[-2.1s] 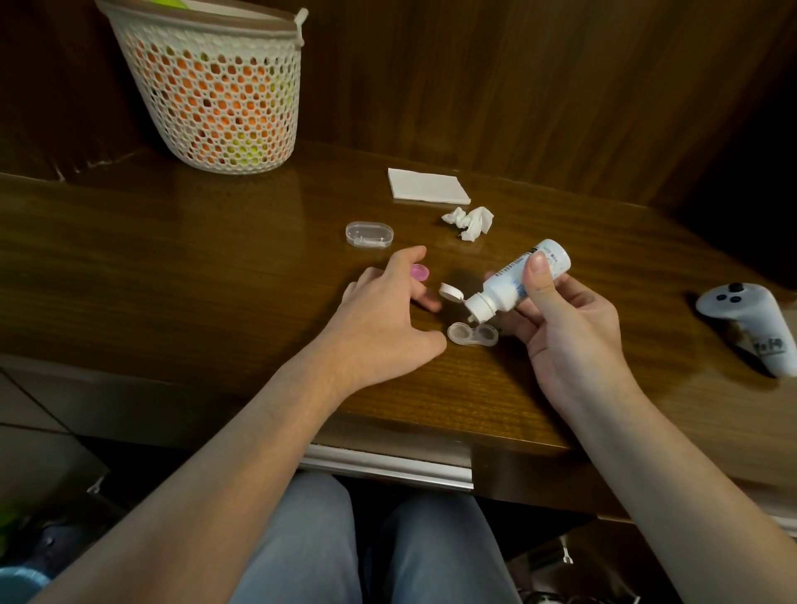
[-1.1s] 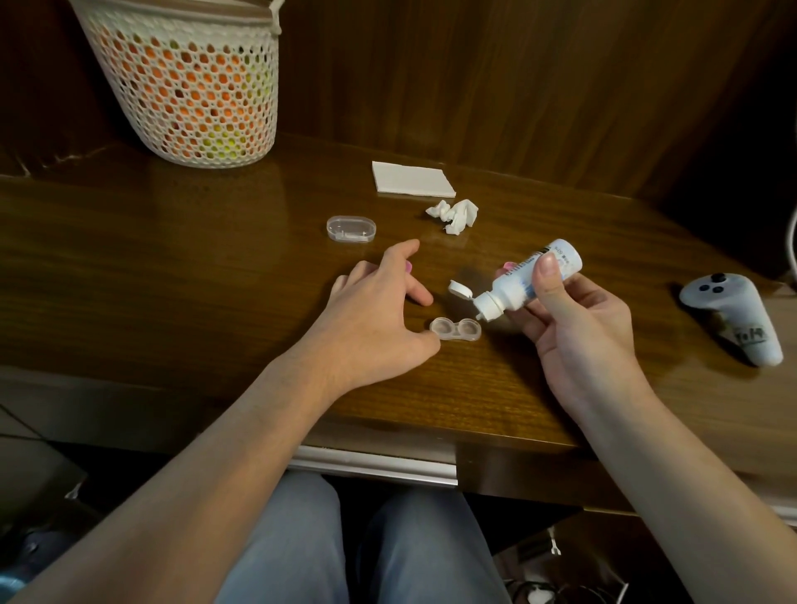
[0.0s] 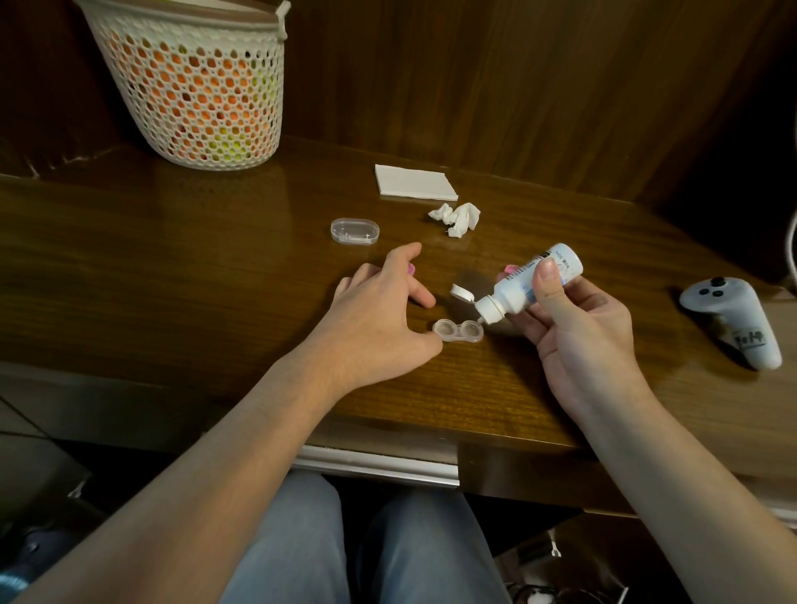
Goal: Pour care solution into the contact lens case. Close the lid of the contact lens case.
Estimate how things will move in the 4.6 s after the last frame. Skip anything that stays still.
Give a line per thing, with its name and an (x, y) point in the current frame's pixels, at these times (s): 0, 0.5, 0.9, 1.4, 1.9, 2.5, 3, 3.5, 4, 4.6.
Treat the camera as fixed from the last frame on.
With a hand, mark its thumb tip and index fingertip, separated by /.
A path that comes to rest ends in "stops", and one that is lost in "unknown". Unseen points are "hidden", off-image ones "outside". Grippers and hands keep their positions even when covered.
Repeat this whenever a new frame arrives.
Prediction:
small white solution bottle: (529, 284) (547, 265) (532, 250) (531, 240) (523, 240) (573, 242) (574, 241) (577, 235) stops
pink lens case cap: (511, 269) (511, 269) (511, 269) (511, 269) (511, 269) (511, 269) (511, 269) (511, 269) (519, 284) (532, 306)
left hand: (436, 333)/(422, 240) (425, 314)/(424, 233) (489, 272)/(481, 180) (534, 223)/(504, 141) (525, 202)/(528, 143) (572, 194)/(591, 151) (502, 245)/(504, 243) (468, 257)/(471, 254) (441, 279)/(451, 278) (442, 293)/(453, 290)
right hand: (544, 268)/(537, 264) (576, 241)/(546, 254) (564, 231)/(524, 246) (563, 224)/(512, 240) (537, 228)/(498, 227) (574, 241)/(559, 228) (555, 244)/(595, 230) (516, 265)/(545, 238) (488, 270)/(501, 247) (511, 314)/(529, 305)

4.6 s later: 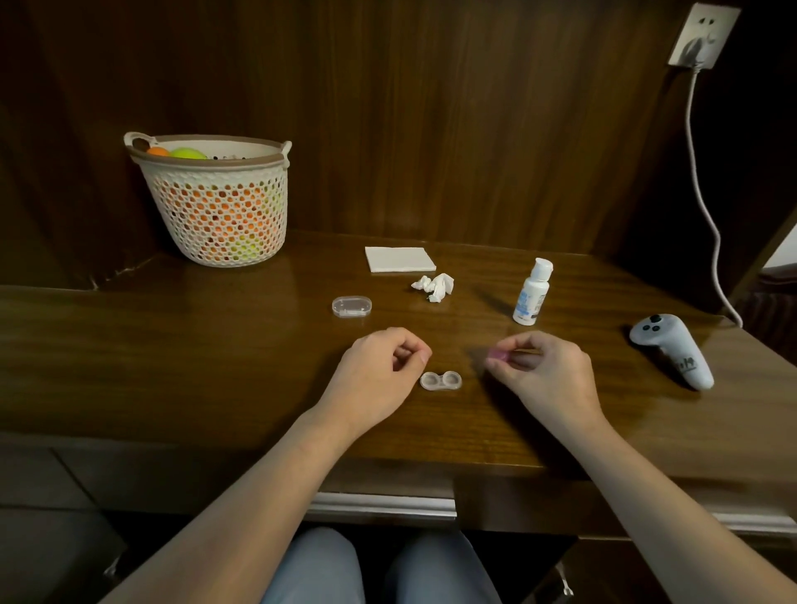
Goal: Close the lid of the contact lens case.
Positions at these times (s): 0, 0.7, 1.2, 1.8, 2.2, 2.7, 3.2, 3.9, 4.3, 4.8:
pink lens case cap: (498, 355) (452, 373) (451, 375) stops
left hand: (423, 351)/(433, 349) (440, 377)/(428, 360) (443, 375)/(428, 364) stops
right hand: (484, 363)/(496, 354) (449, 377)/(450, 351) (449, 383)/(450, 356) (446, 383)/(444, 365) (443, 387)/(446, 368) (447, 386)/(440, 355) (447, 386)/(440, 376) (444, 384)/(437, 365) (442, 389)/(437, 362) (447, 383)/(444, 372)

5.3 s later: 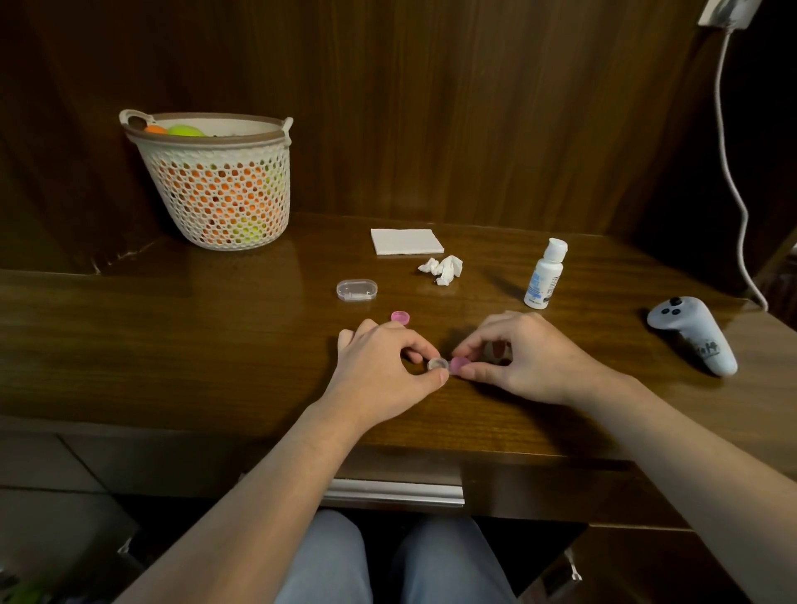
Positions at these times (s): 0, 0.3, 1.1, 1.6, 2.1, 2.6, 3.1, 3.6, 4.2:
left hand: (450, 360)/(438, 355) (449, 360)/(436, 354) (450, 359)/(439, 353) (449, 359)/(438, 354) (449, 359)/(437, 353) (449, 359)/(438, 353) (448, 359)/(438, 353) (451, 359)/(437, 343) (370, 309)/(374, 308)
right hand: (455, 371)/(453, 361) (451, 371)/(457, 363) (456, 373)/(456, 359) (459, 372)/(460, 361) (460, 373)/(454, 360) (461, 370)/(453, 358) (457, 370)/(458, 362) (460, 373)/(453, 354) (387, 316)/(387, 288)

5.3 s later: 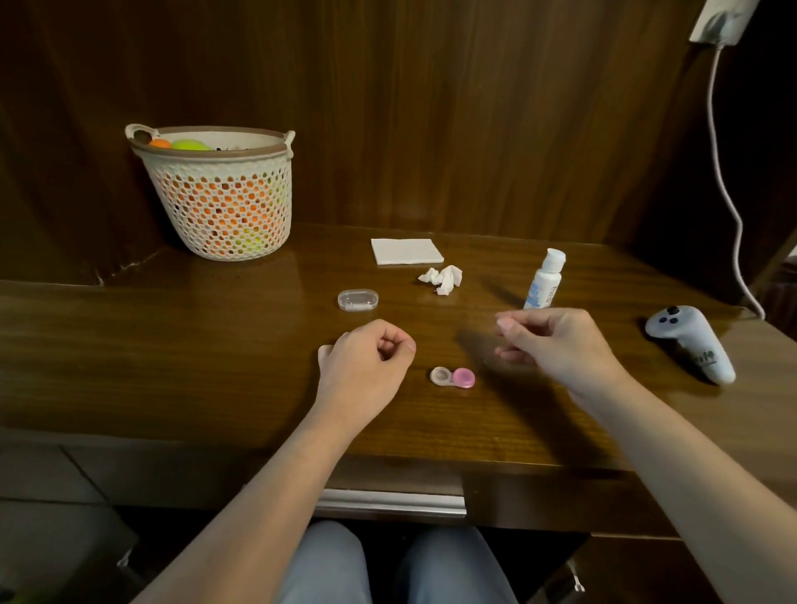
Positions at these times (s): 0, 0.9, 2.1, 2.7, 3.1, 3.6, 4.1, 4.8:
pink lens case cap: (501, 325) (490, 334) (427, 350) (445, 370) stops
left hand: (409, 336)/(408, 345) (411, 340)/(410, 349) (421, 329)/(434, 346) (423, 356)/(426, 334) (422, 355)/(426, 335) (423, 358)/(425, 336) (455, 366)/(443, 346) (454, 370)/(449, 358)
right hand: (498, 322)/(495, 314) (494, 340)/(485, 322) (426, 364)/(427, 337) (441, 376)/(443, 365) (434, 374)/(439, 369) (436, 380)/(437, 366) (456, 386)/(453, 354) (458, 384)/(458, 363)

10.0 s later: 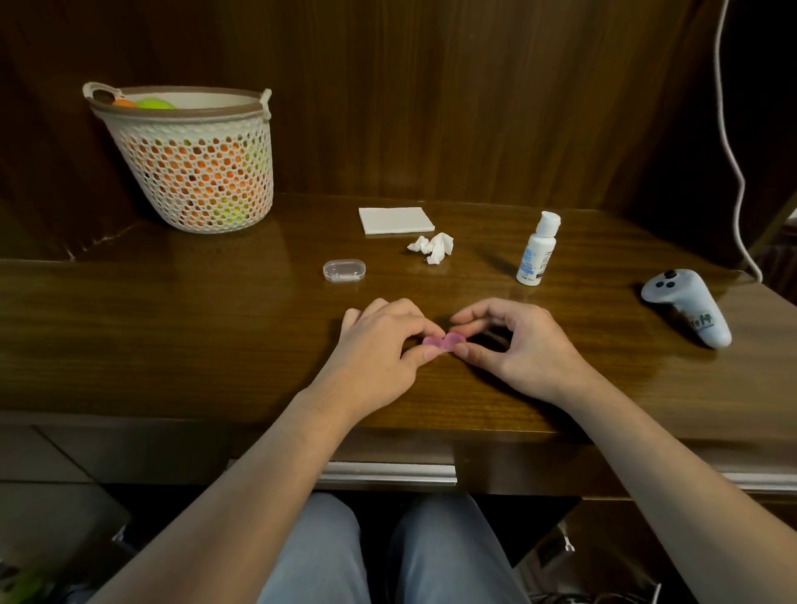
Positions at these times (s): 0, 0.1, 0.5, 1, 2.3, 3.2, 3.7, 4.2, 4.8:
clear plastic hinged box: (344, 270) (344, 270) (344, 270) (344, 270) (342, 267) (389, 316) stops
left hand: (440, 339)/(448, 330) (441, 339)/(447, 328) (441, 336)/(436, 334) (437, 337)/(439, 334) (322, 269)/(321, 251) (391, 328)/(391, 291) (378, 325)/(387, 297) (380, 325)/(393, 294) (382, 335)/(373, 271)
right hand: (453, 347)/(451, 319) (453, 346)/(452, 319) (450, 347)/(453, 318) (452, 350)/(452, 319) (346, 274)/(346, 246) (400, 326)/(385, 301) (389, 319)/(386, 319) (400, 318)/(385, 307) (399, 276)/(384, 275)

